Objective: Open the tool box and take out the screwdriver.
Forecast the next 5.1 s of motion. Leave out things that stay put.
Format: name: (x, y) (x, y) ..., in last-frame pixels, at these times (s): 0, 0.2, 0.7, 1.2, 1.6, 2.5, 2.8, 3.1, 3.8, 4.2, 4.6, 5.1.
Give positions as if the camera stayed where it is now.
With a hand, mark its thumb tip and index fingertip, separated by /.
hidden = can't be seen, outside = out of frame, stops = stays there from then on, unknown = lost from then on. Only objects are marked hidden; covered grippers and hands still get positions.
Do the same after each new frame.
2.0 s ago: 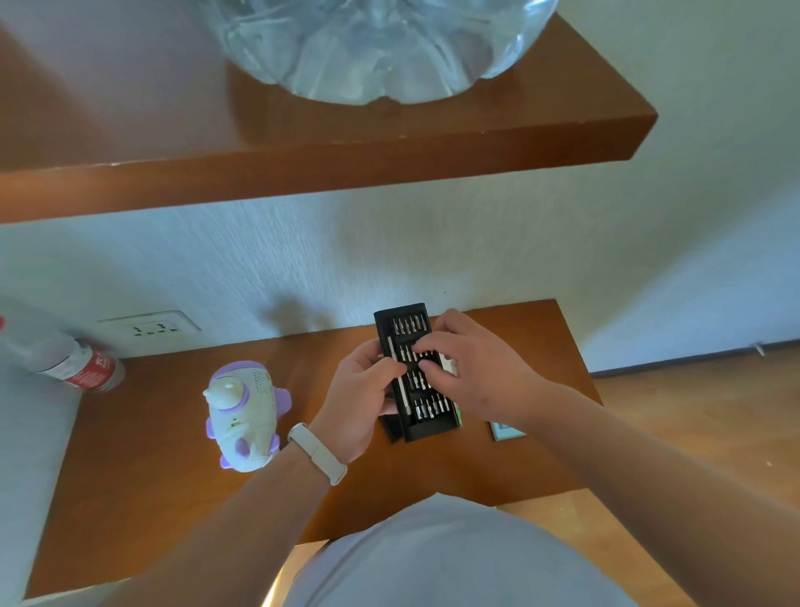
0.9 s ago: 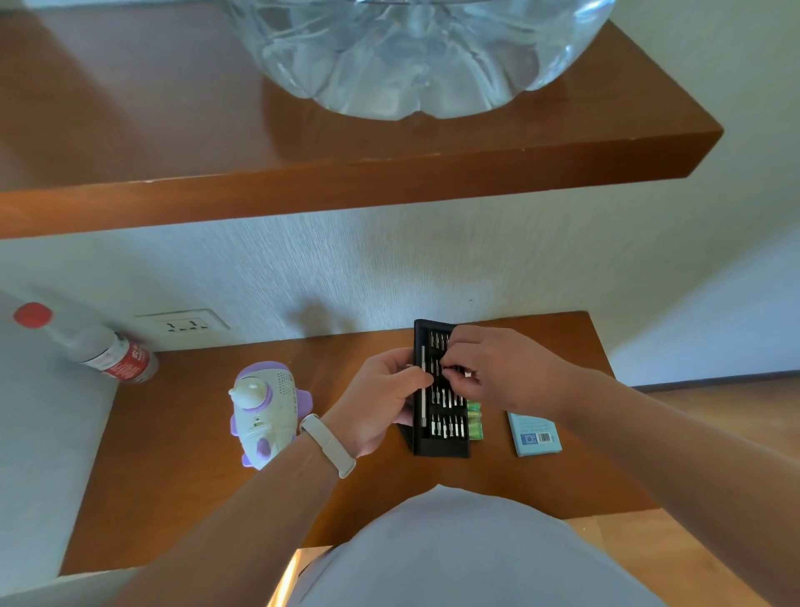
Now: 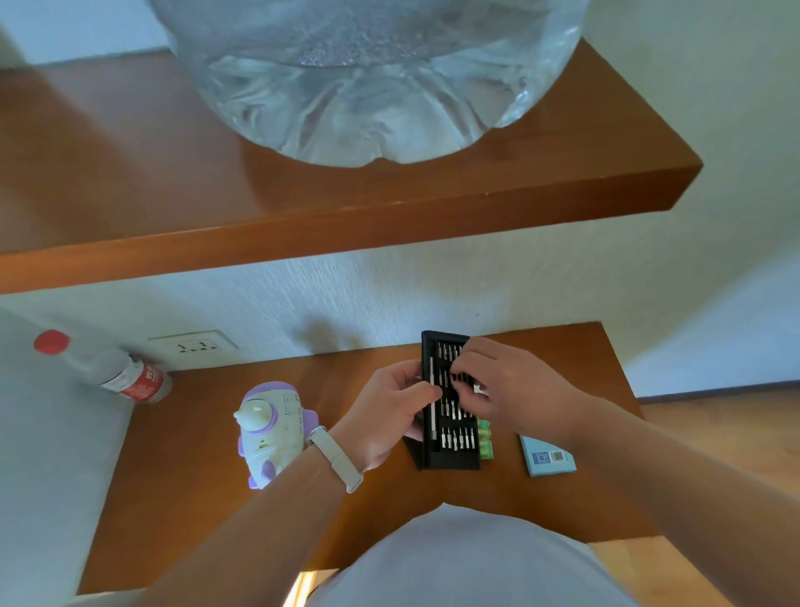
black screwdriver bit tray: (450, 400) (453, 398) (452, 405) (453, 400) (451, 391) (465, 398) (469, 397) (470, 399) (449, 415) (409, 423) (388, 446) (377, 439)
silver screwdriver handle: (432, 399) (436, 397) (433, 403) (433, 399) (430, 391) (443, 402) (447, 401) (449, 412) (426, 431) (380, 435) (322, 437) (313, 464)
small metal screwdriver bit: hidden hidden hidden (458, 352) (486, 369) hidden hidden hidden hidden hidden hidden hidden
left hand: (438, 390)/(454, 377) (439, 387)/(456, 376) (438, 392)/(454, 379) (438, 387)/(456, 375) (436, 379)/(451, 363) (443, 369)/(431, 338) (447, 368)/(443, 356) (447, 373)/(445, 368) (436, 396)/(419, 388) (375, 405)/(370, 399) (319, 409)/(324, 404) (314, 433)/(317, 430)
right hand: (460, 389)/(458, 381) (463, 383)/(457, 375) (451, 382)/(444, 376) (459, 355)/(462, 366) (482, 363)/(478, 368) (456, 379)/(446, 375) (460, 379)/(450, 379) (462, 382)/(452, 381) (441, 394)/(435, 392) (403, 407)/(399, 407) (379, 432)/(383, 441) (370, 429)/(390, 436)

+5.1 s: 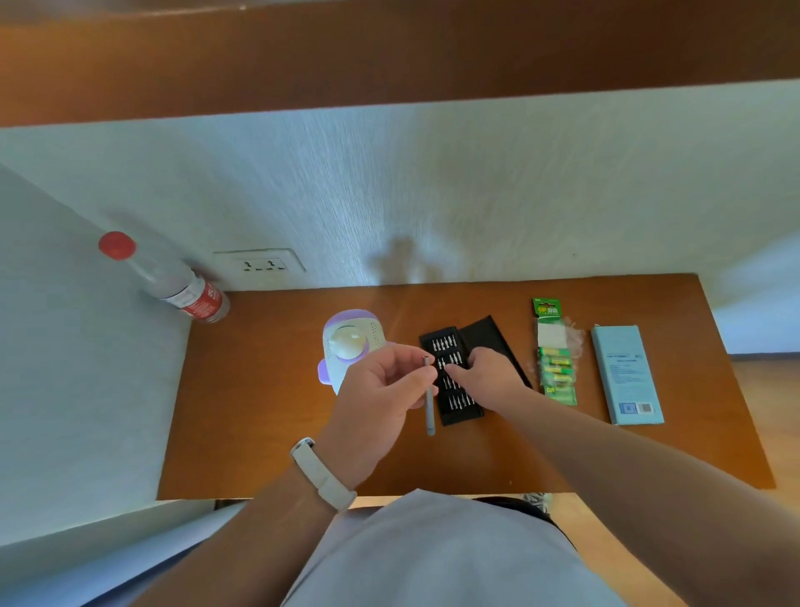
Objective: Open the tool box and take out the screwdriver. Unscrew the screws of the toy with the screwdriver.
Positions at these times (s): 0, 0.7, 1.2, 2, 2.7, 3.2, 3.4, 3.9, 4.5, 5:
silver screwdriver handle: (429, 398) (479, 379) (569, 352) (569, 324) (549, 343) (511, 347) (464, 364) (404, 346) (395, 346) (414, 340)
small metal screwdriver bit: hidden hidden hidden (606, 316) (589, 334) (490, 320) (442, 339) (380, 316) (373, 312) (393, 308)
left hand: (427, 367)/(433, 363) (480, 348)/(488, 343) (578, 320)/(594, 313) (601, 317)/(604, 311) (577, 339)/(592, 330) (500, 327)/(500, 327) (456, 346)/(453, 349) (316, 361)/(308, 357) (357, 363)/(341, 346) (361, 358)/(336, 333)
right hand: (445, 365)/(465, 375) (529, 369)/(508, 349) (615, 321)/(609, 322) (608, 310)/(600, 315) (581, 342)/(589, 333) (507, 364)/(505, 359) (464, 370)/(460, 378) (389, 344)/(386, 349) (387, 346)/(391, 352) (405, 338)/(401, 348)

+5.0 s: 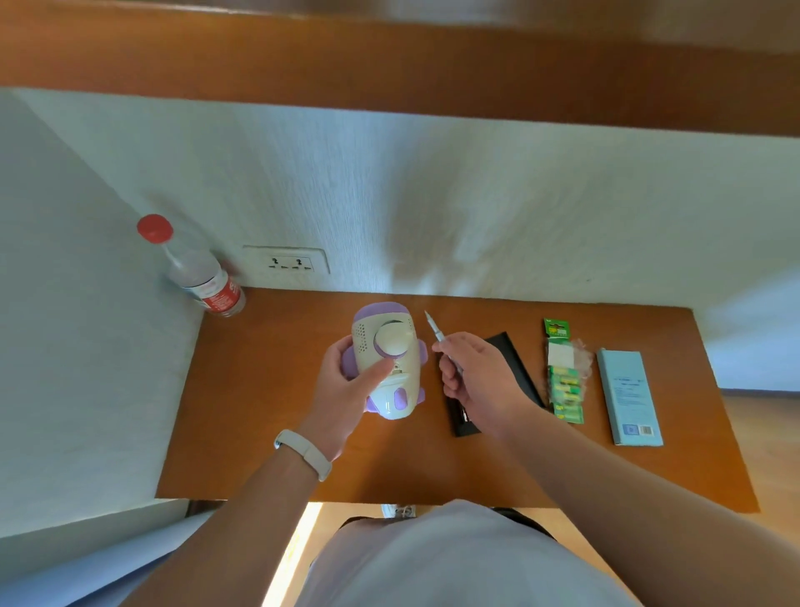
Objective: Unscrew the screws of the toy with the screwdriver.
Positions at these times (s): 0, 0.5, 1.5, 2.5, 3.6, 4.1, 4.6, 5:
silver screwdriver handle: (448, 349) (515, 366) (629, 391) (648, 360) (663, 341) (678, 335) (661, 335) (669, 337)
small metal screwdriver bit: (429, 317) (463, 340) (560, 376) (588, 353) (606, 335) (618, 327) (604, 327) (607, 325)
white and purple toy: (386, 359) (415, 331) (498, 342) (518, 324) (530, 310) (532, 301) stops
left hand: (394, 363)/(366, 337) (433, 347)/(386, 305) (537, 372)/(438, 308) (549, 346)/(466, 285) (555, 327)/(487, 274) (558, 320)/(493, 265) stops
right hand: (438, 346)/(434, 356) (497, 367)/(487, 363) (609, 395)/(601, 400) (617, 349)/(636, 370) (631, 332)/(647, 351) (654, 332)/(644, 335) (632, 329)/(646, 343) (645, 320)/(650, 343)

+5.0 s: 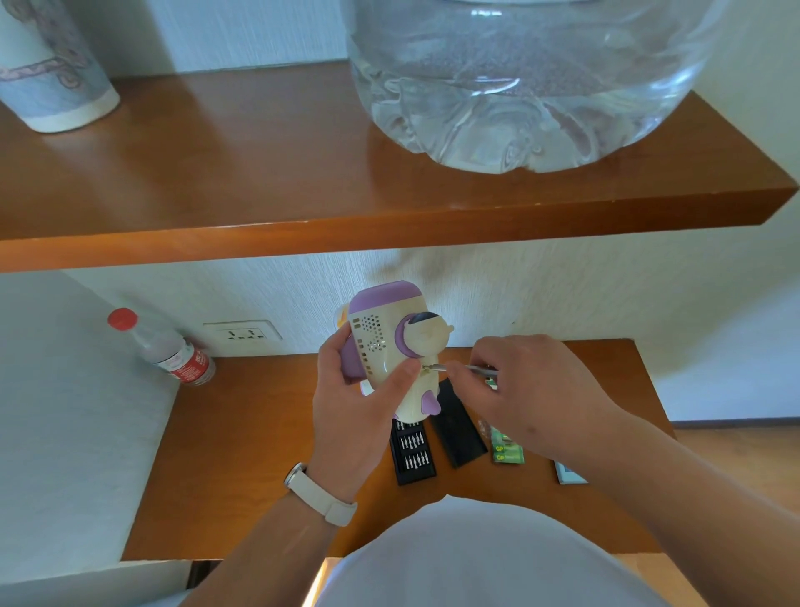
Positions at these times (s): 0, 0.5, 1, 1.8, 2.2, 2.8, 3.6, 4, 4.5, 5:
silver screwdriver handle: (480, 372) (479, 370) (478, 368) (483, 378) (475, 384) (455, 398) (416, 408) (399, 408) (391, 405) (412, 419)
small metal screwdriver bit: (430, 367) (432, 368) (432, 362) (431, 370) (425, 378) (405, 390) (372, 395) (359, 392) (351, 387) (394, 395)
white and purple toy: (392, 350) (394, 351) (393, 346) (394, 349) (389, 356) (372, 367) (346, 370) (336, 370) (329, 366) (321, 374)
left hand: (409, 366)/(358, 323) (411, 366)/(360, 324) (413, 364)/(360, 319) (411, 364)/(358, 317) (406, 373)/(353, 324) (390, 383)/(337, 338) (361, 386)/(318, 340) (351, 385)/(311, 338) (341, 379)/(305, 335) (332, 383)/(301, 348)
right hand: (448, 360)/(477, 379) (443, 368)/(468, 369) (449, 367)/(470, 368) (447, 371)/(479, 381) (443, 384)/(459, 377) (423, 395)/(441, 395) (384, 398)/(413, 419) (374, 406)/(392, 411) (374, 404)/(388, 417) (411, 420)/(402, 428)

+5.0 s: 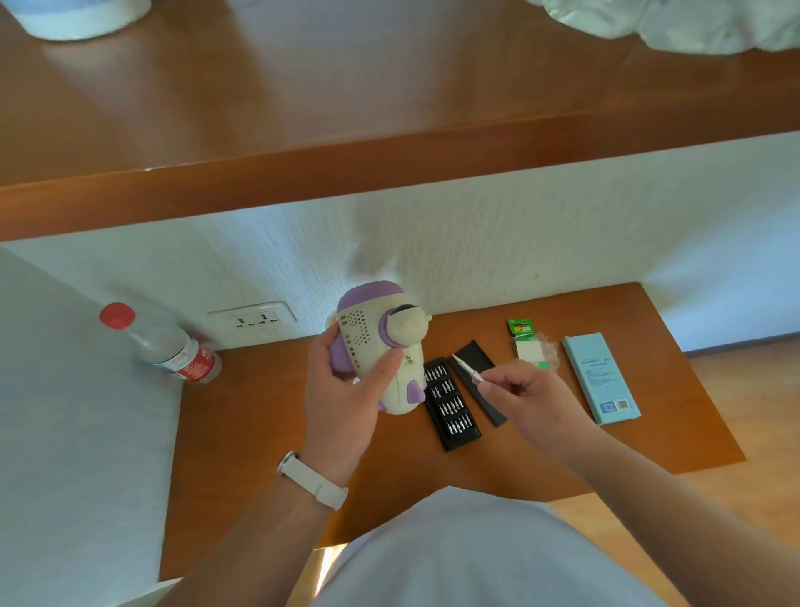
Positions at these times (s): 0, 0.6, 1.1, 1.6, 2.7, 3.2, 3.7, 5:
silver screwdriver handle: (481, 380) (423, 414) (402, 416) (414, 421) stops
small metal screwdriver bit: (456, 359) (412, 393) (388, 401) hidden hidden hidden hidden hidden
white and purple toy: (380, 347) (345, 375) (312, 394) (330, 373) (392, 332) (406, 328) (405, 330) (399, 346)
tiny metal screw: (409, 359) (372, 383) (340, 399) (358, 380) (428, 341) (440, 336) (437, 339) hidden
left hand: (397, 354)/(350, 321) (356, 378)/(308, 357) (325, 397)/(277, 381) (346, 377)/(296, 354) (421, 340)/(357, 309) (434, 334)/(373, 306) (428, 336)/(371, 308) (412, 351)/(372, 329)
right hand: (478, 382)/(472, 391) (416, 418)/(429, 422) (401, 417)/(412, 418) (396, 386)/(401, 393) (420, 347)/(429, 349) (434, 341)/(440, 345) (431, 344)/(438, 345) (494, 377)/(493, 381)

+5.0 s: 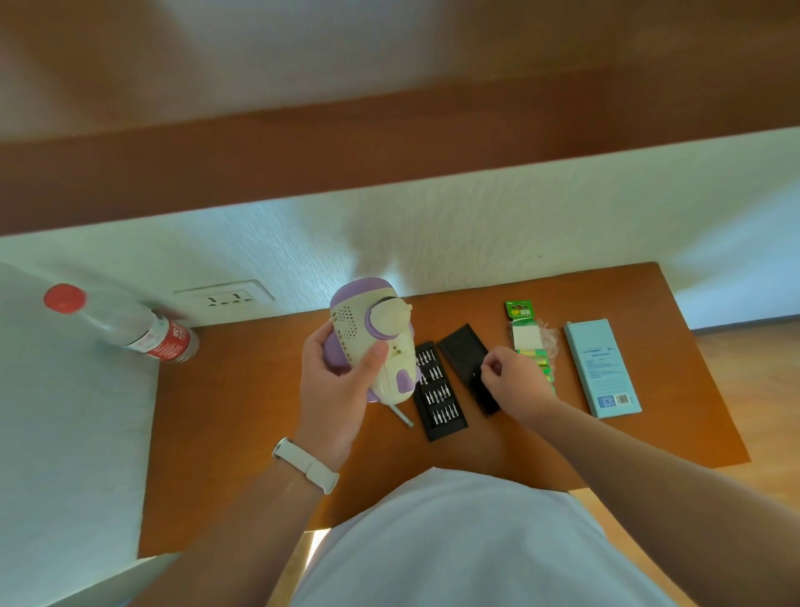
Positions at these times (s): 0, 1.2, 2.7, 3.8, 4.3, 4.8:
white and purple toy: (374, 340) (555, 341) (562, 300) (527, 310) (528, 313) (515, 311)
left hand: (386, 349)/(346, 320) (580, 381)/(499, 292) (567, 336)/(520, 272) (537, 337)/(483, 279) (539, 339)/(488, 281) (535, 340)/(477, 285)
right hand: (485, 367)/(483, 371) (580, 381)/(583, 271) (583, 321)/(579, 256) (549, 326)/(536, 268) (548, 322)/(541, 281) (542, 325)/(529, 279)

